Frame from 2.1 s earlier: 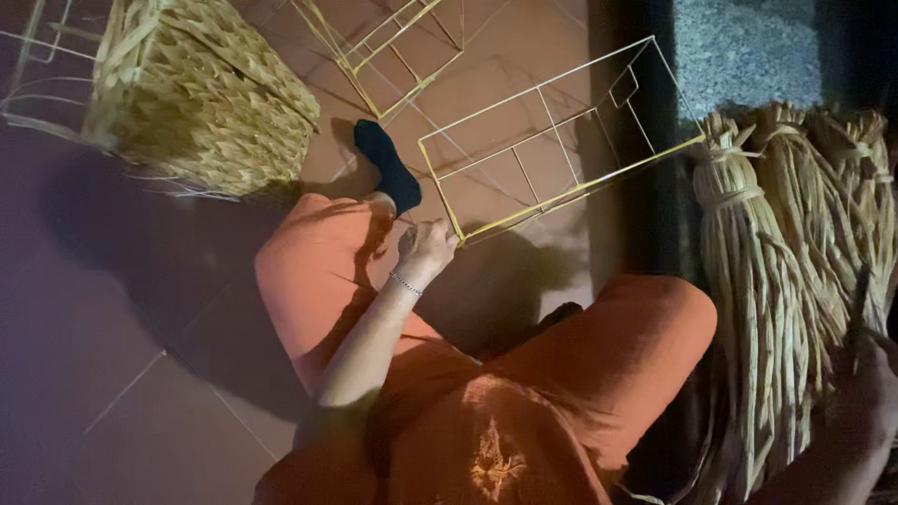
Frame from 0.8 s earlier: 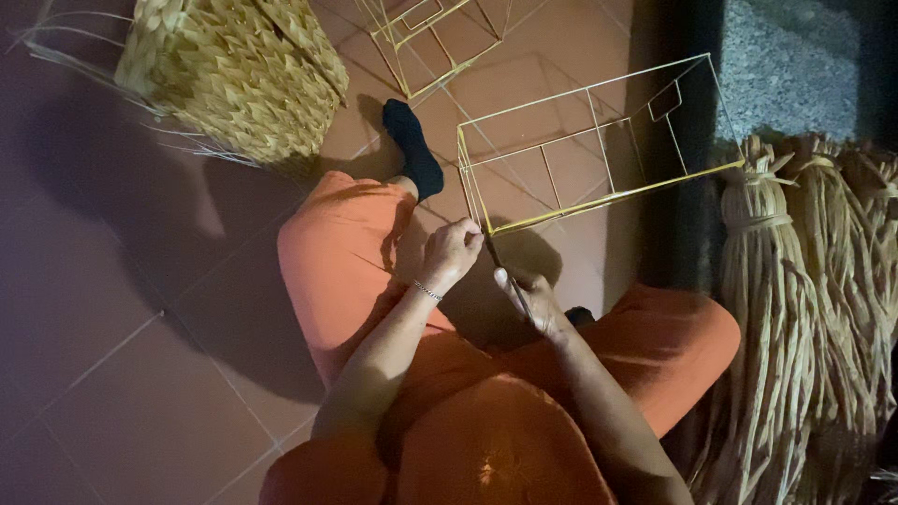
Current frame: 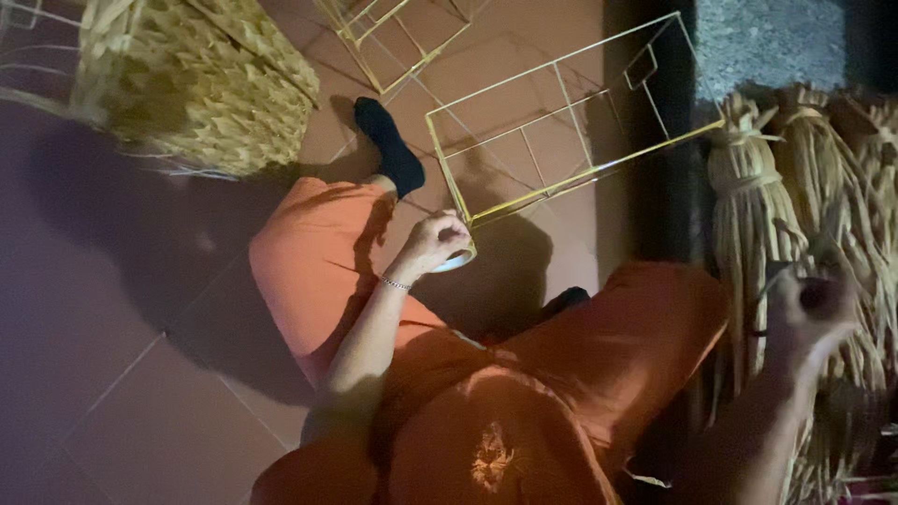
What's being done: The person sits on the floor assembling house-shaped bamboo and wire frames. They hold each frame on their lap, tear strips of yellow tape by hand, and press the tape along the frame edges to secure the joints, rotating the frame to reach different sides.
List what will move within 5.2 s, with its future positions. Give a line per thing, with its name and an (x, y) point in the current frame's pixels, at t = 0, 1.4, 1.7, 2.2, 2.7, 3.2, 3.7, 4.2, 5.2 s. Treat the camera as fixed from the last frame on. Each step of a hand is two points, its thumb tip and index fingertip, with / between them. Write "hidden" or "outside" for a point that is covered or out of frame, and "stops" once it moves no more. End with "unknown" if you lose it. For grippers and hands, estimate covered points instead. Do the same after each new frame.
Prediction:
rectangular wire basket frame: (572, 123) (500, 135) (575, 81) (629, 62) (648, 52) (648, 52) (652, 46) (637, 44) (637, 56)
roll of yellow tape: (452, 254) (608, 104) (552, 105) (549, 212) (613, 215) (601, 222) (644, 175) (653, 163) (493, 131)
black-handled scissors: (814, 274) (830, 329) stops
left hand: (471, 237)/(467, 233) (601, 33)/(602, 28) (524, 49)/(532, 44) (559, 196)/(568, 191) (610, 216)/(620, 208) (610, 236)/(616, 188) (628, 193)/(639, 173) (636, 179)/(643, 162) (537, 142)/(494, 139)
right hand: (785, 270)/(815, 251) (542, 265)/(538, 266) (618, 201)/(606, 211) (707, 146)/(662, 144) (624, 233)/(637, 219) (638, 217)/(640, 218) (679, 161)/(681, 165) (674, 153)/(676, 156) (677, 155)/(696, 157)

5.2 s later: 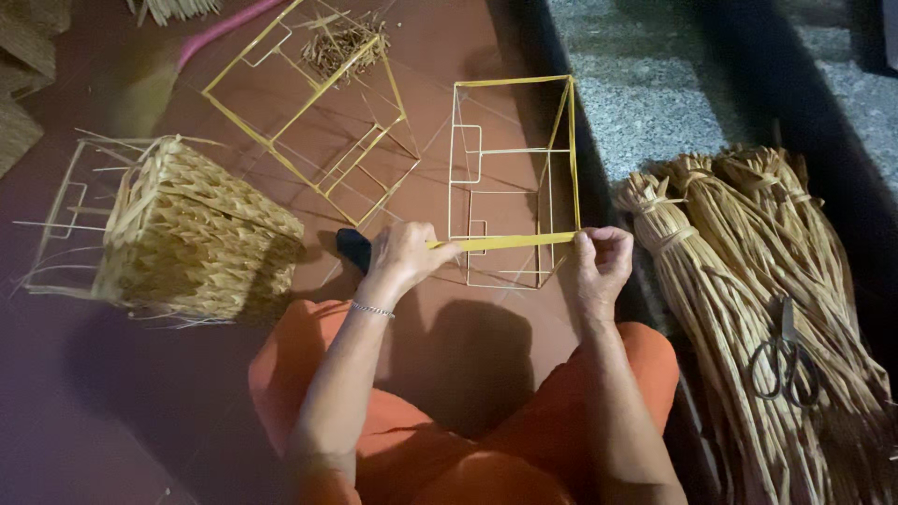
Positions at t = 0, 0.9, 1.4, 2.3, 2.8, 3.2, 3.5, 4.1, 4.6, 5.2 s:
rectangular wire basket frame: (514, 177) (520, 180) (504, 187) (487, 205) (479, 219) (479, 223) (488, 217) (492, 216) (501, 214) (530, 213)
roll of yellow tape: (425, 247) hidden hidden hidden hidden hidden (529, 310) (523, 328) (507, 302) (467, 281)
left hand: (461, 249)/(430, 252) (457, 244)/(459, 241) (478, 274)/(471, 267) (522, 291)/(514, 295) (541, 296)/(529, 301) (543, 295)/(531, 296) (541, 331)/(531, 292) (538, 365)/(535, 349) (525, 340)/(508, 333) (467, 279)/(467, 285)
right hand: (581, 236)/(596, 234) (583, 241)/(573, 234) (588, 238)/(583, 229) (599, 213)/(584, 219) (576, 203)/(558, 206) (549, 283)/(535, 287) (551, 276)/(537, 287) (566, 265)/(552, 279) (567, 288)/(562, 276) (616, 267)/(613, 255)

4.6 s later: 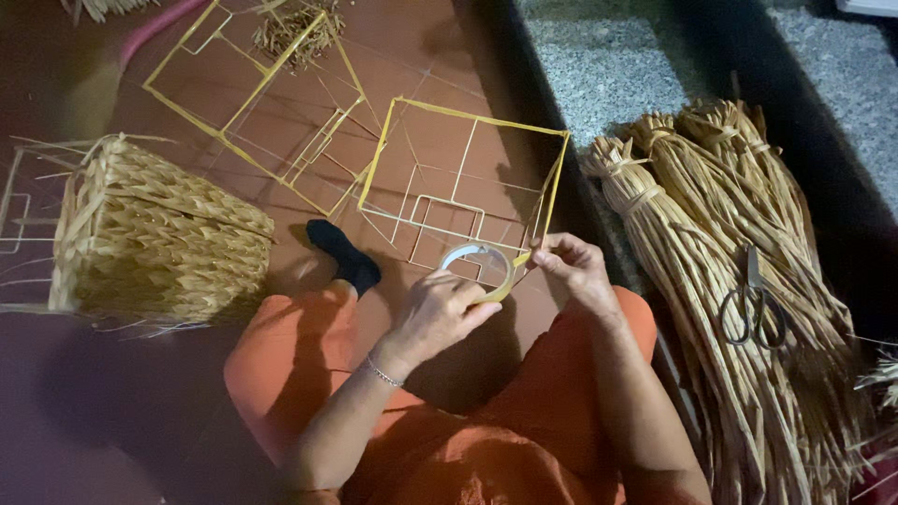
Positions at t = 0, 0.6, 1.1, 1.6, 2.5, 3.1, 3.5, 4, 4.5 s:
rectangular wire basket frame: (463, 185) (493, 183) stops
roll of yellow tape: (476, 274) (436, 257) (369, 237) (370, 223) hidden hidden hidden hidden hidden
left hand: (497, 309)/(480, 304) (436, 255)/(437, 261) (392, 240)/(371, 240) (396, 221)/(379, 210) (441, 260)/(428, 260) stops
right hand: (537, 255)/(532, 244) (584, 231)/(581, 219) (588, 230)/(583, 217) (589, 230)/(580, 218) (569, 216)/(570, 203) (589, 215)/(572, 203) (589, 215)/(583, 187) (486, 247)/(491, 242) (480, 251)/(474, 242)

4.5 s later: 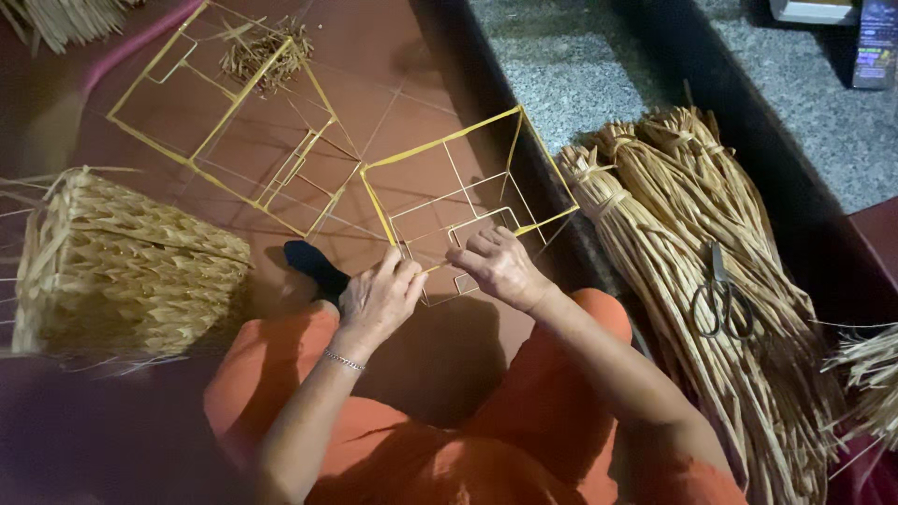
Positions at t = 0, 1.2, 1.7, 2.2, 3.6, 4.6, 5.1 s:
roll of yellow tape: hidden (400, 315) (404, 306) (409, 312) (418, 318) (424, 319) (431, 335)
left hand: (423, 276)/(413, 274) (422, 281)/(419, 278) (420, 269)/(415, 271) (422, 276)/(418, 277) (426, 283)/(425, 283) (430, 286)/(426, 287) (436, 312)/(431, 313)
right hand: (457, 264)/(450, 256) (522, 231)/(526, 227) (523, 231)/(531, 225) (500, 255)/(494, 258) (553, 219)/(543, 217) (471, 230)/(474, 224) (397, 191)/(405, 184)

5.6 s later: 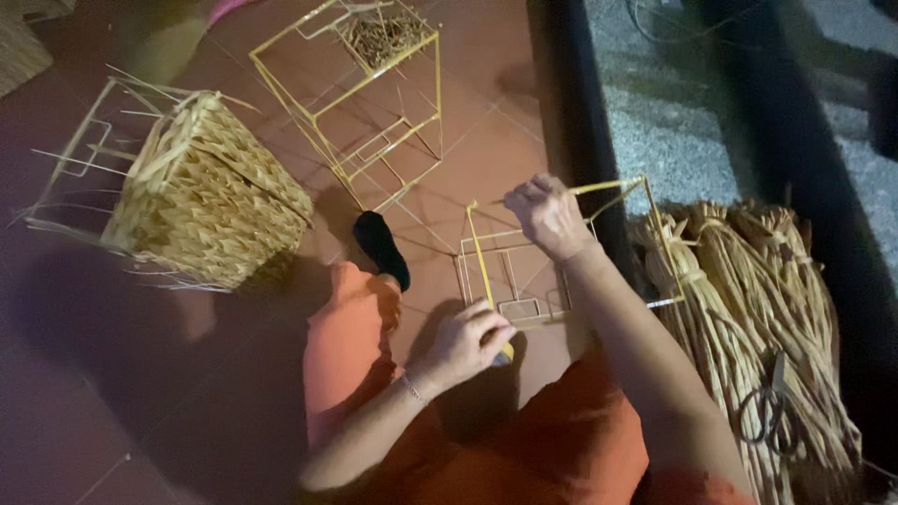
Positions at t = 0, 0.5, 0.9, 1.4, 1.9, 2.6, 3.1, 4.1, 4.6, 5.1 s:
rectangular wire basket frame: (568, 255) (557, 234) (555, 236) (549, 243) (494, 211) (502, 232) (501, 232) (502, 232) (509, 229) (513, 231)
roll of yellow tape: (501, 353) (489, 321) (462, 319) (453, 331) (463, 284) (511, 286) (396, 271) (377, 263) (371, 287) hidden
left hand: (511, 332)/(503, 330) (504, 316)/(485, 274) (450, 331)/(451, 341) (463, 327)/(462, 337) (458, 276)/(470, 296) (511, 280)/(506, 289) (388, 255)/(388, 266) (395, 256)/(379, 247) (421, 290)/(420, 291) (443, 328)/(441, 328)
right hand: (511, 204)/(505, 196) (505, 307)/(502, 287) (498, 308)/(499, 303) (484, 305)/(492, 299) (579, 240)/(575, 241) (605, 270)/(604, 267) (605, 266)/(615, 260) (603, 264)/(612, 258) (606, 249)/(607, 250) (584, 229)/(593, 236)

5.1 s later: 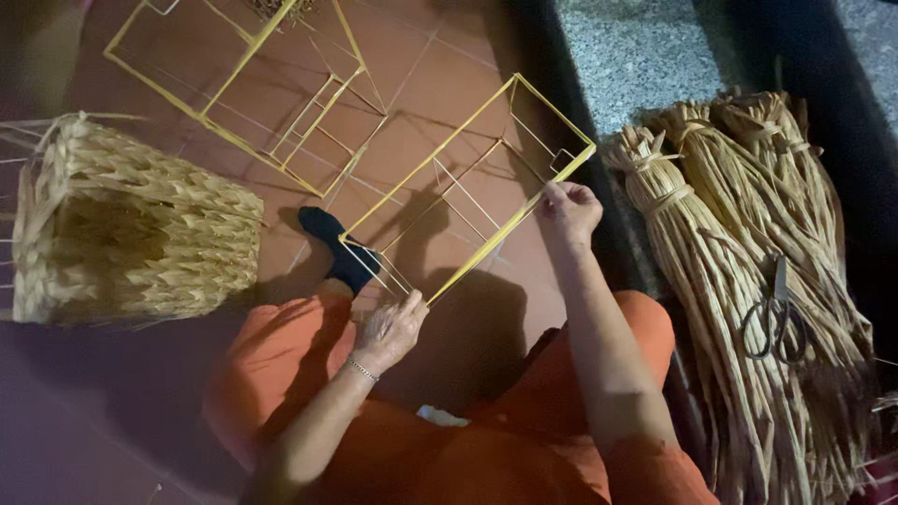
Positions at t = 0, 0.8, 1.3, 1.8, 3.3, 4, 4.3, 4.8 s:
right hand: (548, 173)/(559, 179) (574, 167)/(580, 165) (591, 161)/(589, 168) (592, 159)/(575, 162) (519, 216)/(527, 215) (521, 216)/(510, 210) (497, 230)/(492, 229) (493, 227)/(489, 236)

